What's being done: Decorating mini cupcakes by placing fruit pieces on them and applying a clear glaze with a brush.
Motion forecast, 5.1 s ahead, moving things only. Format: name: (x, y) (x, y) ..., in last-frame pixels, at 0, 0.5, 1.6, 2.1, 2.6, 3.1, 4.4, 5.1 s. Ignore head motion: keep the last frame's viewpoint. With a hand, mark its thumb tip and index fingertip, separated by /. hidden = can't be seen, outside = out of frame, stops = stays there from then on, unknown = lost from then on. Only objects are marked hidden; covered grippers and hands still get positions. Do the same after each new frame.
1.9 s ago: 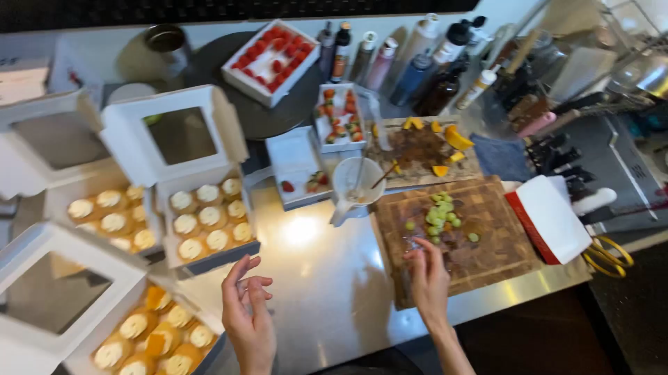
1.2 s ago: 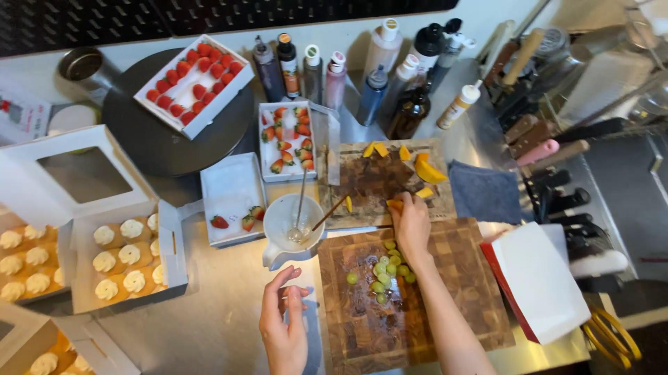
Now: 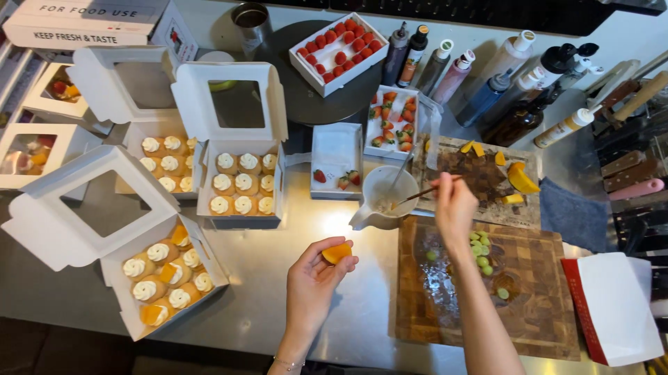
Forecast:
thin brown glaze brush: (420, 194) (383, 251) (432, 197) stops
mango piece: (337, 252) (307, 261) (260, 244) (239, 183) stops
mango piece: (514, 199) (514, 199) (514, 199) (514, 199) (514, 199) (514, 199) (517, 202) (419, 217)
left hand: (351, 265)/(344, 243) (324, 277)/(323, 249) (257, 254)/(259, 229) (178, 226)/(177, 209) (174, 232)/(174, 216) (177, 236)/(179, 221) (435, 247)/(432, 225) (426, 228)/(420, 211)
right hand: (442, 176)/(432, 186) (379, 244)/(373, 258) (287, 236)/(280, 205) (236, 190)/(236, 183) (245, 186)/(249, 183) (246, 185)/(245, 182) (516, 212)/(525, 195) (458, 220)/(455, 214)

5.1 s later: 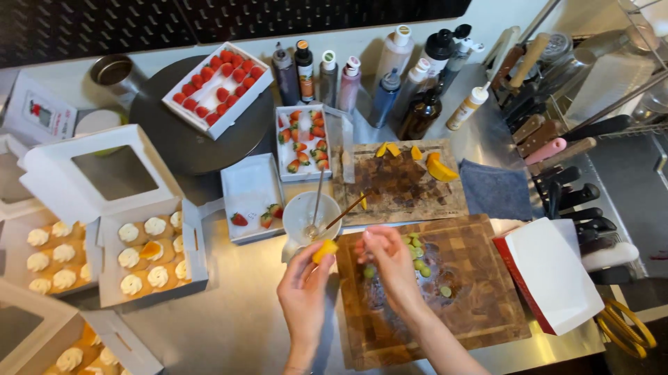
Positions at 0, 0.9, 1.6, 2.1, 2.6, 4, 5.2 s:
thin brown glaze brush: (344, 213) (270, 301) (337, 274) (344, 229) (354, 225) stops
mango piece: (325, 250) (213, 303) (243, 295) (239, 311) (119, 342) (116, 291) (125, 293)
left hand: (330, 262)/(323, 245) (195, 322)/(207, 295) (227, 312)/(240, 285) (224, 327)/(237, 305) (116, 355)/(122, 330) outside (278, 310)/(276, 291)
right hand: (367, 239)/(366, 232) (275, 298)/(270, 302) (356, 260)/(344, 268) (354, 222)/(348, 225) (110, 354)/(106, 336) (120, 293)/(114, 287) (443, 186)/(455, 179)

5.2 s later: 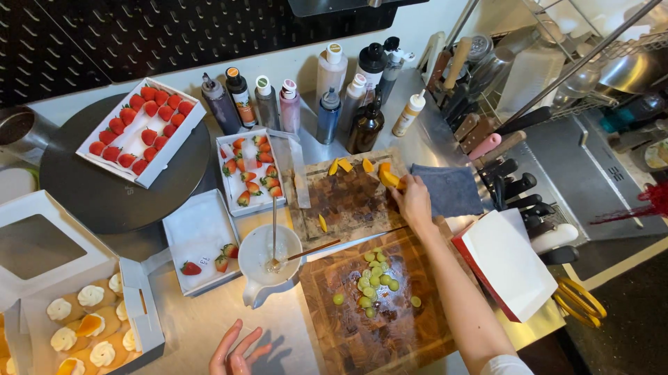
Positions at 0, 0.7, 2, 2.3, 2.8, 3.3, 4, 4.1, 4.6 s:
thin brown glaze brush: (311, 250) (311, 250) outside (306, 266) (305, 255) stops
mango piece: (394, 181) (282, 328) outside outside outside (24, 329) (117, 277) (115, 278) (110, 274)
left hand: (237, 353)/(234, 331) (264, 331)/(289, 309) outside/(123, 373) outside outside outside outside outside outside
right hand: (392, 190)/(403, 182) (322, 291)/(321, 283) outside (295, 275)/(318, 286) outside (35, 338)/(22, 328) (123, 277)/(113, 270) (121, 278)/(107, 269) (53, 305)/(28, 291)

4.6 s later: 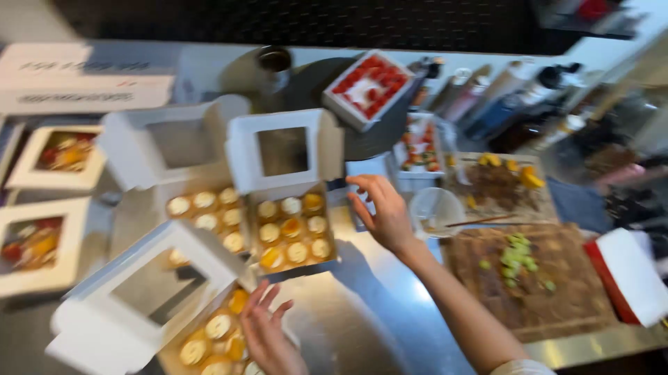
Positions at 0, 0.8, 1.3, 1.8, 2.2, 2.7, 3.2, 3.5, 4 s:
thin brown glaze brush: (476, 221) (476, 221) (476, 221) (476, 221) (476, 221) (595, 239) (611, 250) (592, 237) (461, 220)
mango piece: hidden hidden hidden hidden (462, 268) (486, 278) (503, 283) (498, 282) (417, 300)
left hand: (253, 311)/(261, 289) (373, 285)/(375, 274) (455, 250)/(451, 240) (551, 258)/(563, 239) (473, 275)/(459, 258) (516, 288)/(497, 263) (531, 296)/(518, 267) (527, 295)/(510, 266) (431, 319)/(416, 292)
right hand: (352, 197)/(350, 181) (544, 188)/(552, 171) (530, 192)/(531, 184) (538, 251)/(521, 244) (498, 236)/(495, 226) (623, 224)/(609, 236) (629, 246)/(623, 256) (613, 229)/(600, 242) (473, 234)/(476, 232)

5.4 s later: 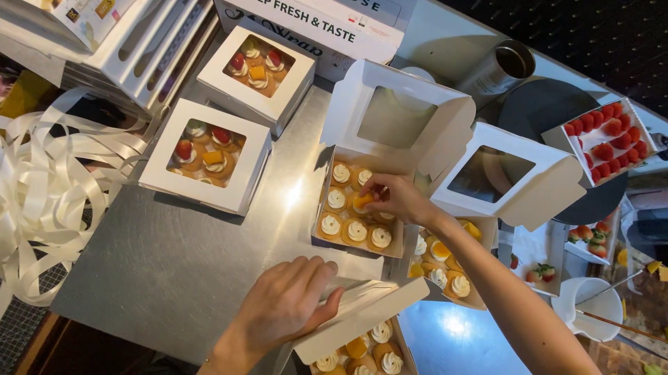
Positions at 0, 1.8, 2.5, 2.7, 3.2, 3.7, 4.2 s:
thin brown glaze brush: (621, 326) (621, 326) (621, 326) (621, 326) (621, 326) outside outside
mango piece: (666, 281) (666, 281) outside outside (616, 328) (586, 338) (612, 345)
left hand: (339, 287)/(332, 272) outside outside outside (667, 364)/(636, 330) (624, 368)/(608, 339) outside/(639, 347)
right hand: (368, 209)/(366, 198) outside outside outside (664, 371)/(653, 358) outside outside

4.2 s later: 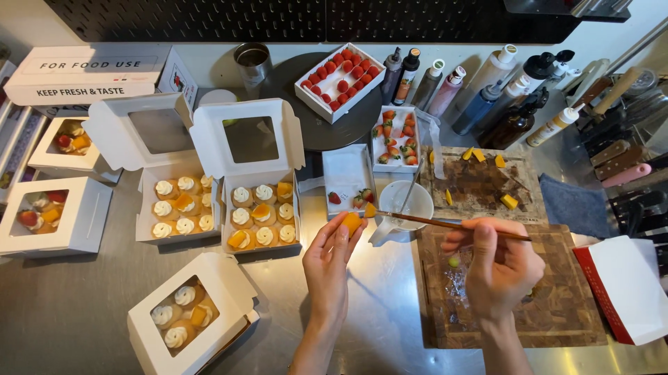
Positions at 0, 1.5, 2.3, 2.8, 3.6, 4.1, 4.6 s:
mango piece: (351, 223) (105, 242) (147, 227) (154, 229) hidden hidden (157, 224)
mango piece: (509, 201) (509, 201) (509, 201) (509, 201) (509, 201) (516, 192) (498, 262)
left hand: (347, 232)/(347, 213) (101, 255)/(95, 228) (33, 266)/(21, 254) (35, 273)/(28, 262) (272, 225)/(265, 210) (437, 230)/(431, 215) (503, 267)/(512, 251)
right hand: (481, 223)/(473, 222) (110, 253)/(106, 238) (149, 232)/(145, 226) (156, 231)/(150, 226) (520, 209)/(524, 203) (518, 200)/(527, 184) (507, 262)/(474, 230)

